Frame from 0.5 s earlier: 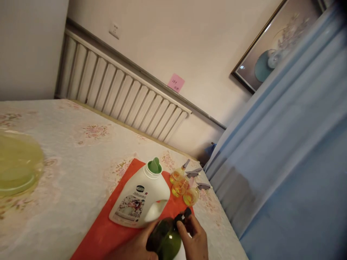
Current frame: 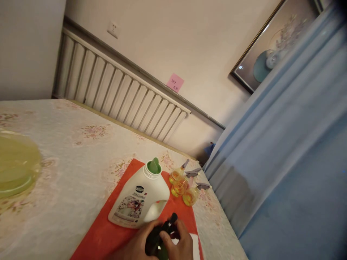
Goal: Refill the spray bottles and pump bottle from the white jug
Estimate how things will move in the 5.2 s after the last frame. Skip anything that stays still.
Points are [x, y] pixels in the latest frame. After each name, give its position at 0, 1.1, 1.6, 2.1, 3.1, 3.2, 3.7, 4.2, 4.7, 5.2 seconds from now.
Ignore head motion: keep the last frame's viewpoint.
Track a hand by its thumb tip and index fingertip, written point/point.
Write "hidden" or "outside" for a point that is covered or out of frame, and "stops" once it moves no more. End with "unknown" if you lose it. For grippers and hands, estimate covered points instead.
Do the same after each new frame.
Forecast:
black pump head with tube: [169, 225] [173, 224] [170, 222] [169, 221] [170, 223] [176, 218] [192, 205] [183, 209] [173, 212] [158, 217]
left hand: outside/[163, 222] outside/[165, 223] [150, 259]/[163, 221] [150, 259]/[162, 222] outside/[162, 224] outside/[162, 225] outside/[162, 225] outside/[161, 223] stops
right hand: [163, 232]/[166, 227] [166, 232]/[169, 215] [166, 229]/[168, 215] [165, 229]/[166, 214] [166, 232]/[168, 215] [173, 224]/[175, 211] [194, 201]/[194, 202] unknown

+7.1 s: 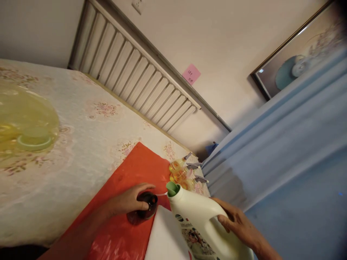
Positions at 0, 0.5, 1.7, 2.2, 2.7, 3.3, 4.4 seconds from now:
left hand: [144, 207]/[155, 188] [148, 206]/[157, 198] stops
right hand: [217, 214]/[207, 200] [214, 221]/[202, 204] [211, 215]/[199, 200] [210, 214]/[199, 200] [210, 213]/[198, 200] stops

